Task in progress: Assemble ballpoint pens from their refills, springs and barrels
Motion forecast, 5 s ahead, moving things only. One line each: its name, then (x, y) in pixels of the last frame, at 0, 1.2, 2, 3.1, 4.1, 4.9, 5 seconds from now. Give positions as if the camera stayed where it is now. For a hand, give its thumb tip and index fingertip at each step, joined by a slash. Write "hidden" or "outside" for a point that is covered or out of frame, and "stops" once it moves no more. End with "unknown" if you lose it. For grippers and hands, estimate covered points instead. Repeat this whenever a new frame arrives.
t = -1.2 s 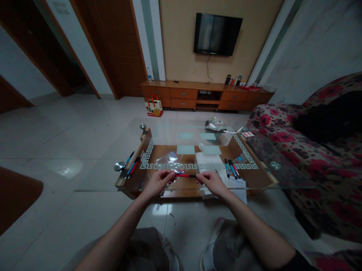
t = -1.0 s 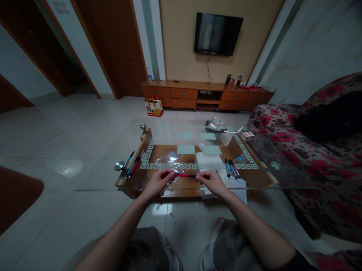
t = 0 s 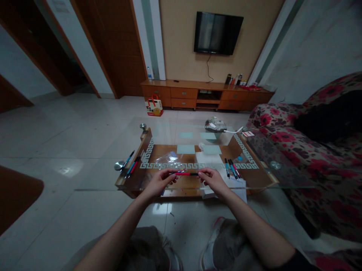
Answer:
small black pen tip: (200, 174) (199, 174) (206, 169) hidden hidden hidden hidden
left hand: (177, 175)/(179, 172) (176, 175)/(178, 171) (175, 174)/(176, 171) (176, 176)/(178, 172) (179, 179)/(183, 176) (178, 177)/(180, 181) (178, 177)/(180, 181)
right hand: (199, 173)/(198, 173) (200, 170)/(200, 179) (208, 170)/(206, 169) (204, 168)/(202, 170) (199, 173)/(200, 186) (199, 174)/(199, 178) (200, 174)/(199, 175)

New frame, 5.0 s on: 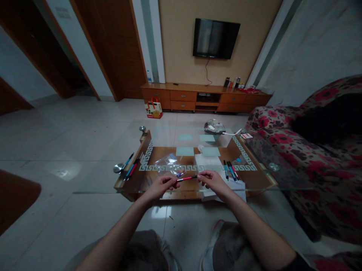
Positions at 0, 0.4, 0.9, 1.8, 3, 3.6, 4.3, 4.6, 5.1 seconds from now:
black pen grip sleeve: (199, 176) (205, 168) (209, 172) stops
black front barrel section: (193, 177) (192, 170) (191, 169) (192, 170) (196, 182) stops
left hand: (177, 179)/(179, 184) (174, 176)/(177, 179) (174, 175)/(176, 179) (174, 175)/(177, 179) (178, 182)/(181, 179) (178, 182)/(181, 182) (178, 182)/(180, 184) (178, 180)/(178, 188) (177, 178)/(176, 190)
right hand: (198, 176)/(198, 177) (206, 169)/(205, 167) (210, 174)/(207, 170) (212, 175)/(209, 166) (197, 177)/(198, 190) (196, 178)/(198, 190) (196, 179)/(198, 190) (196, 180)/(198, 191) (196, 181)/(195, 188)

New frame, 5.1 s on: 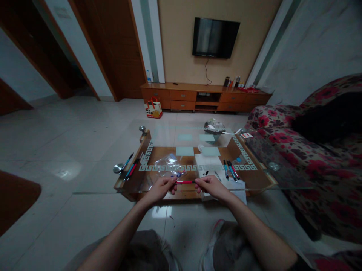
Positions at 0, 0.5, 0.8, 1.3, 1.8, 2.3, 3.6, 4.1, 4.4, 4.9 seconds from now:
black front barrel section: (195, 181) (194, 180) (195, 181) (195, 180) (195, 177) (196, 174) (208, 165) (213, 171) (211, 172) (210, 173)
left hand: (176, 177)/(176, 190) (178, 180)/(179, 186) (178, 182)/(181, 181) (178, 180)/(179, 185) (178, 180)/(179, 187) (178, 179)/(180, 184) (181, 189)/(183, 186) stops
right hand: (196, 181)/(195, 188) (196, 177)/(194, 184) (197, 176)/(199, 189) (195, 180)/(195, 185) (197, 179)/(197, 178) (201, 173)/(200, 174) (212, 164)/(211, 165) (213, 172)/(211, 169) (212, 173)/(210, 171) (211, 175)/(209, 171)

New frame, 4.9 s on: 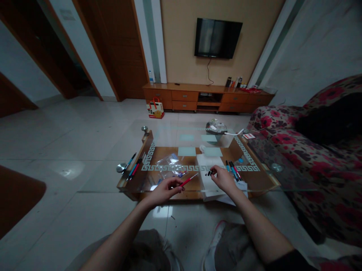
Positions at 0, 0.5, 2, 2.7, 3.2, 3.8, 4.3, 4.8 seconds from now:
thin white pen refill: (194, 175) (193, 174) (188, 179) (188, 177) (188, 178) (188, 178) (190, 184) (190, 186)
right hand: (213, 175)/(211, 171) (210, 175)/(207, 169) (203, 181)/(198, 172) (202, 183)/(198, 181) (200, 186)/(195, 178) (202, 189)/(196, 178) (195, 185)/(195, 184) (195, 184)/(195, 186)

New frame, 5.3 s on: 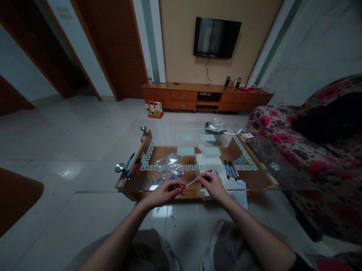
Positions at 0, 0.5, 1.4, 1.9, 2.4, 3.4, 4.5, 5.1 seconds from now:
red pen barrel: (180, 187) (181, 186) (180, 184) (179, 184) (180, 183) (182, 188) (179, 175) (176, 170)
thin white pen refill: (191, 182) (211, 164) (209, 170) (204, 180) stops
left hand: (183, 190)/(187, 186) (182, 189)/(186, 186) (181, 186)/(185, 181) (180, 187)/(184, 179) (180, 188)/(183, 182) (181, 190)/(186, 182) (176, 177)/(176, 171) (176, 174)/(176, 171)
right hand: (198, 178)/(198, 179) (221, 160)/(220, 161) (217, 169)/(217, 169) (214, 180)/(214, 180) (214, 180)/(214, 179) (194, 190)/(190, 188) (218, 164)/(218, 165) (218, 168)/(219, 166)

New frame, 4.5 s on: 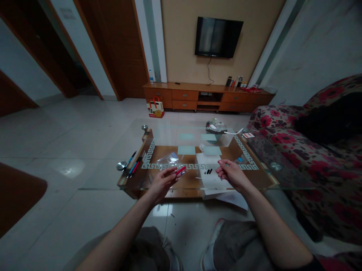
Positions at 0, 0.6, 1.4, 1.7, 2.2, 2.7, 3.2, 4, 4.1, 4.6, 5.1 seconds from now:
red pen barrel: (179, 173) (177, 168) (176, 172) (178, 173) (180, 176) (180, 178) (176, 177) (182, 184) stops
thin white pen refill: (204, 178) (204, 178) (204, 178) (204, 178) (204, 178) (204, 178) (204, 178) (204, 178) (204, 178) (201, 175) (213, 156)
left hand: (177, 175)/(177, 169) (177, 172)/(177, 170) (179, 177)/(181, 173) (181, 177)/(183, 172) (176, 178)/(179, 172) (180, 183)/(182, 173) (178, 179)/(180, 179) (186, 188)/(185, 183) stops
right hand: (218, 163)/(218, 164) (218, 167)/(219, 165) (216, 172)/(215, 172) (217, 169)/(217, 170) (223, 168)/(221, 170) (219, 178)/(217, 178) (215, 181)/(213, 179) (214, 181)/(213, 181) (214, 181)/(213, 182) (209, 179)/(208, 181) (217, 165)/(214, 162)

